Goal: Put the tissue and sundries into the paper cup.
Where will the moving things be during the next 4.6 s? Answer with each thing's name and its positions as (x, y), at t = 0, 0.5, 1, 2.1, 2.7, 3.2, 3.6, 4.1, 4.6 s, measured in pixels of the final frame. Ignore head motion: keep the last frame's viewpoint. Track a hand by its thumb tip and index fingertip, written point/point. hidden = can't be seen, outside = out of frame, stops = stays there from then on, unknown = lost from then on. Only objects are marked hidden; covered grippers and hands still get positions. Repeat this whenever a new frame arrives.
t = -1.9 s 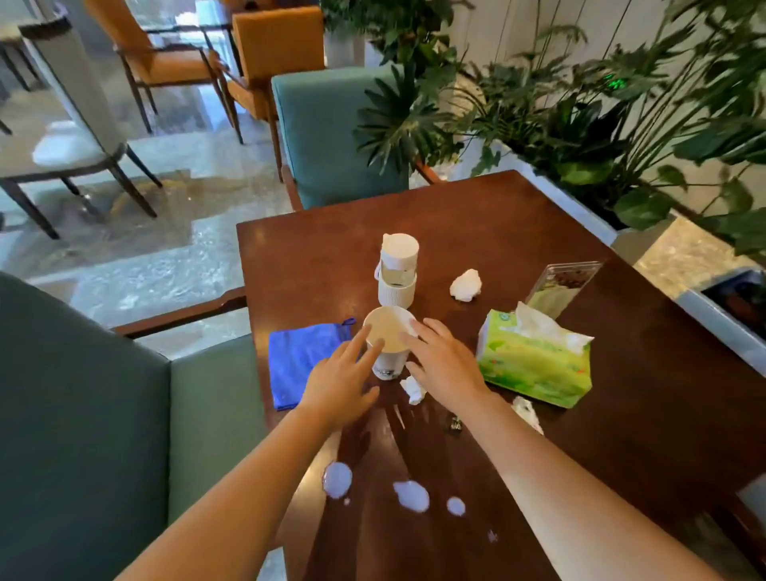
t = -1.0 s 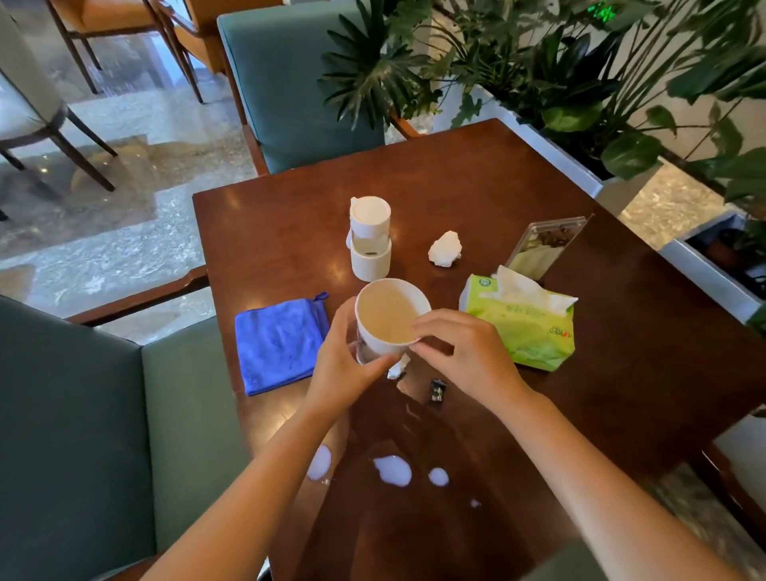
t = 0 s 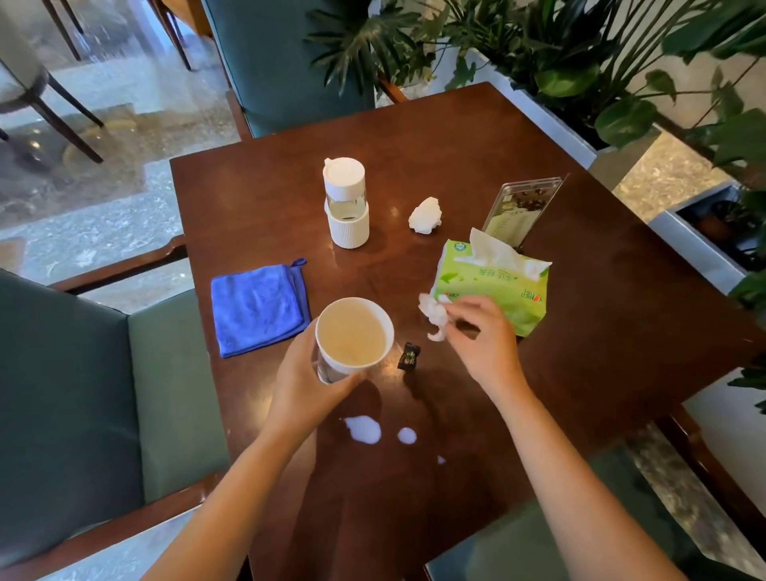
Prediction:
white paper cup: (352, 339) (345, 343) (296, 355) (287, 347) (281, 337) (331, 308) (348, 287) (354, 242) (345, 244)
crumpled white tissue: (434, 314) (384, 345) (294, 366) (269, 367) (268, 347) (319, 314) hidden hidden hidden
crumpled white tissue: (365, 325) (365, 325) (365, 325) (365, 325) (369, 324) (348, 269) (342, 293) (351, 247) (342, 249)
crumpled white tissue: (425, 216) (425, 216) (425, 216) (425, 216) (425, 216) (425, 216) (425, 216) (411, 217) (393, 191)
small black wrapper: (409, 356) (408, 356) (407, 356) hidden (276, 358) hidden hidden hidden hidden
left hand: (370, 372)/(345, 316) (374, 365)/(340, 310) (320, 380)/(291, 340) (314, 375)/(277, 323) (306, 362)/(276, 321) (355, 329)/(322, 283) (369, 308)/(339, 262) (373, 268)/(349, 224) (365, 270)/(337, 228)
right hand: (441, 321)/(437, 302) (358, 337)/(339, 302) (407, 361)/(402, 347) (341, 298)/(340, 274) (376, 331)/(370, 328) (363, 262)/(357, 259) (372, 254)/(369, 245) (416, 212)/(415, 203) (403, 196)/(398, 183)

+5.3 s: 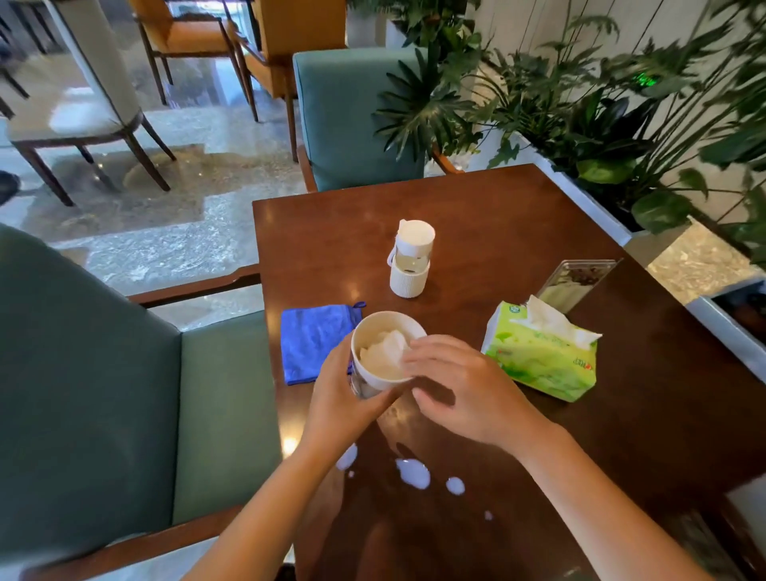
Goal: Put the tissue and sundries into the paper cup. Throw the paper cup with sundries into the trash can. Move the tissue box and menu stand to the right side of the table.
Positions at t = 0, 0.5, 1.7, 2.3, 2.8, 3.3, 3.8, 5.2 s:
white paper cup: (385, 352) (276, 530) outside outside outside outside hidden hidden
crumpled white tissue: (385, 353) (282, 527) outside hidden hidden hidden hidden hidden
green tissue pack: (542, 350) (542, 350) (542, 350) (542, 350) (542, 350) (542, 350) (542, 350) (595, 366)
left hand: (413, 383)/(389, 332) outside/(236, 531) outside outside outside outside (518, 556)/(501, 496) (548, 377)/(542, 321)
right hand: (415, 382)/(404, 369) (304, 577)/(302, 578) outside outside outside outside (568, 533)/(570, 483) (606, 408)/(614, 372)

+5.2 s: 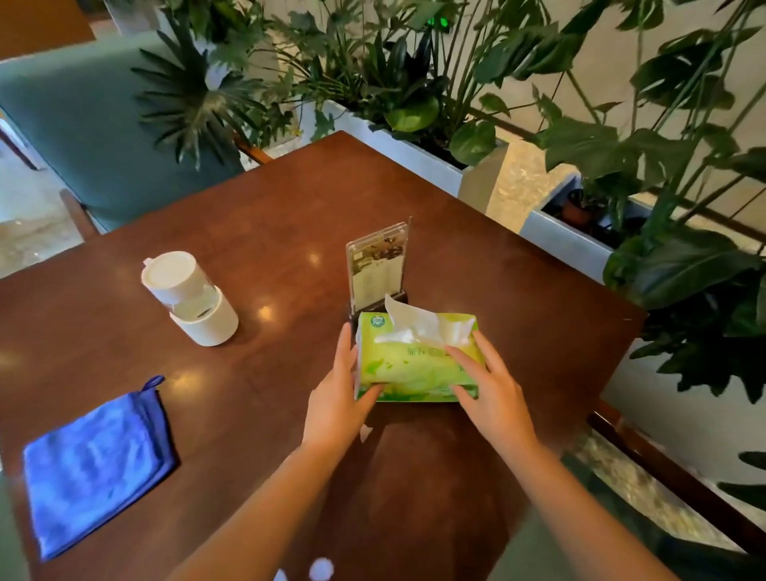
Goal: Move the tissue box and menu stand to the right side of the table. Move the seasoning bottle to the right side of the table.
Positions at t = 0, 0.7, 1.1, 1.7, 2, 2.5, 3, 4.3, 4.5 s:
green tissue pack: (418, 355) (558, 318) (550, 324) stops
clear acrylic menu stand: (378, 271) (378, 271) (378, 271) (378, 271) (378, 274) (436, 273) (462, 278) stops
left hand: (382, 383)/(352, 322) (519, 336)/(511, 300) (515, 337)/(509, 303) (392, 273)/(385, 226) (354, 254)/(353, 242) (420, 243)/(421, 238) (450, 252)/(448, 245) (180, 308)/(150, 254) (187, 313)/(163, 258)
right hand: (455, 386)/(448, 343) (605, 343)/(610, 310) (591, 348)/(600, 316) (450, 251)/(458, 206) (397, 243)/(387, 223) (470, 234)/(466, 235) (494, 247)/(489, 238) (187, 302)/(180, 245) (189, 303)/(170, 255)

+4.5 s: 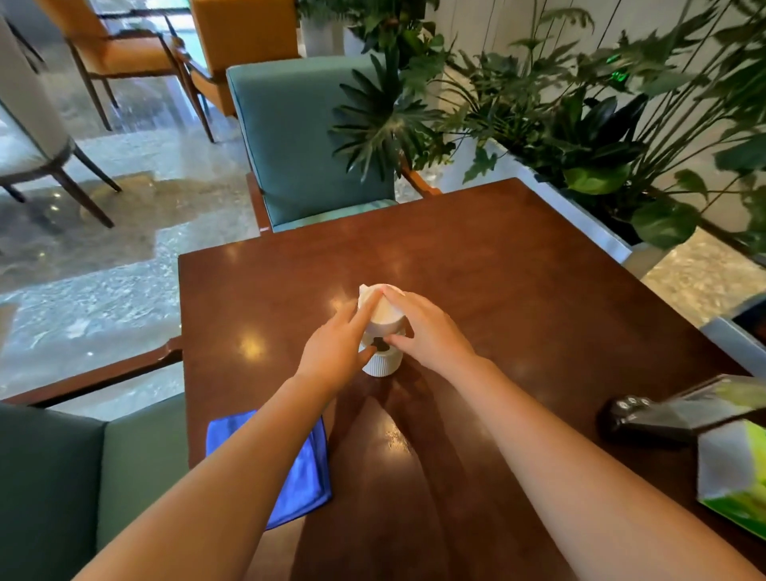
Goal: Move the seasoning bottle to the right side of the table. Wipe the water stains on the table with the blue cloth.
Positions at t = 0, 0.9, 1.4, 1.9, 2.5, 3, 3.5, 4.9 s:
white and glass seasoning bottle: (381, 331) (545, 417) (698, 528) (717, 543) (731, 561) stops
blue cloth: (287, 467) (287, 467) (287, 467) (287, 467) (287, 467) (287, 467) (269, 461) (453, 532)
left hand: (378, 345)/(376, 287) (578, 468)/(597, 397) outside outside outside/(700, 575) outside (251, 521)/(243, 511) (321, 505)/(326, 454)
right hand: (387, 339)/(383, 286) (601, 479)/(612, 406) outside outside outside outside (311, 502)/(312, 472) (427, 566)/(410, 507)

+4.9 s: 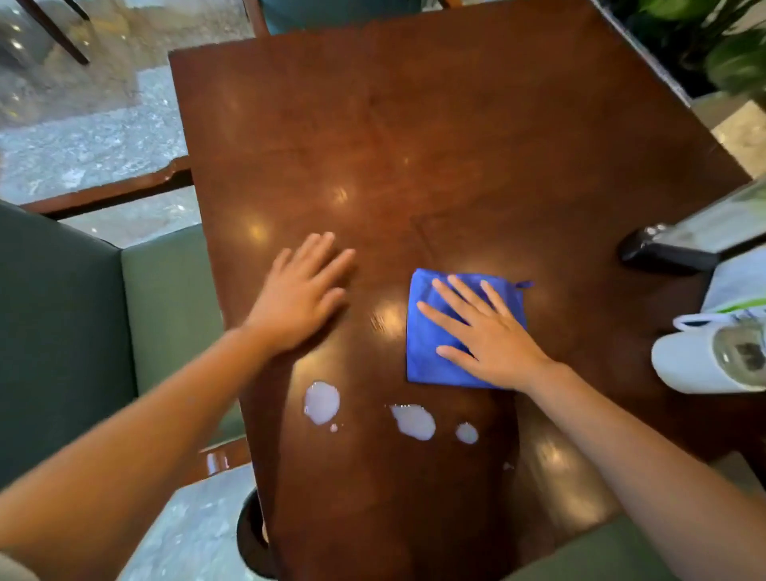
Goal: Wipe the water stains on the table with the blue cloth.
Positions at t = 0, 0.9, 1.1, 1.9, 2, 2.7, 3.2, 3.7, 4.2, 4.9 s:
blue cloth: (462, 329) (557, 452) (492, 428) (417, 467) (437, 491) (335, 450) (440, 505) (424, 454) outside (336, 395)
left hand: (342, 288)/(346, 253) (304, 301)/(309, 266) stops
right hand: (439, 342)/(426, 300) (541, 429)/(559, 410) (465, 406)/(480, 381) (365, 455)/(390, 404) (384, 471)/(408, 421) (273, 471)/(276, 416) (387, 492)/(399, 443) (360, 455)/(387, 406) outside (257, 420)/(276, 366)

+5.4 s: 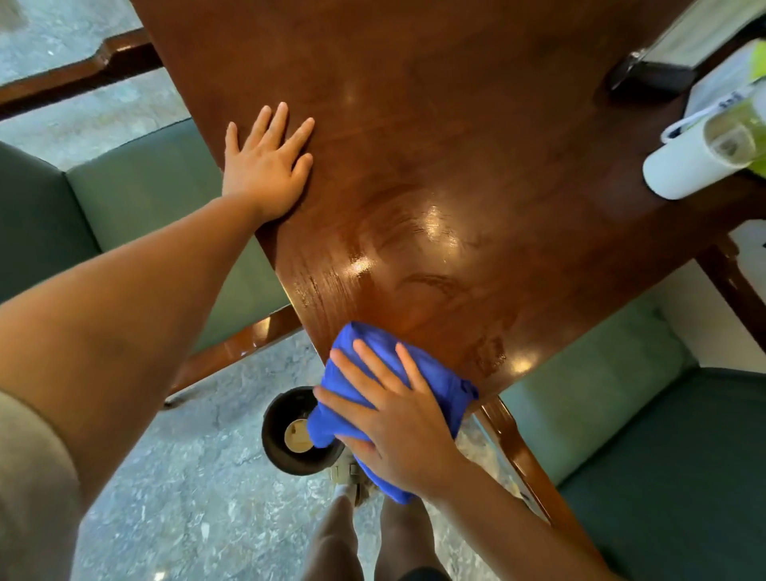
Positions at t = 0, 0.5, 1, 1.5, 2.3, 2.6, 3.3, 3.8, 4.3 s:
blue cloth: (389, 410) (524, 293) (341, 420) (419, 199) (365, 347) (355, 347) (360, 365) (335, 230) (281, 124)
left hand: (309, 153)/(307, 119) (310, 152)/(307, 117) (308, 150)/(307, 116) (307, 151)/(307, 117) (310, 152)/(306, 117) (329, 198)/(314, 144) (338, 406)/(347, 378) (321, 241)/(319, 203) (270, 132)/(258, 108)
right hand: (339, 430)/(319, 391) (476, 280)/(477, 246) (306, 394)/(292, 363) (369, 202)/(368, 167) (319, 365)/(304, 317) (371, 355)/(362, 316) (388, 400)/(384, 378) (381, 232)/(358, 218) (312, 101)/(290, 102)

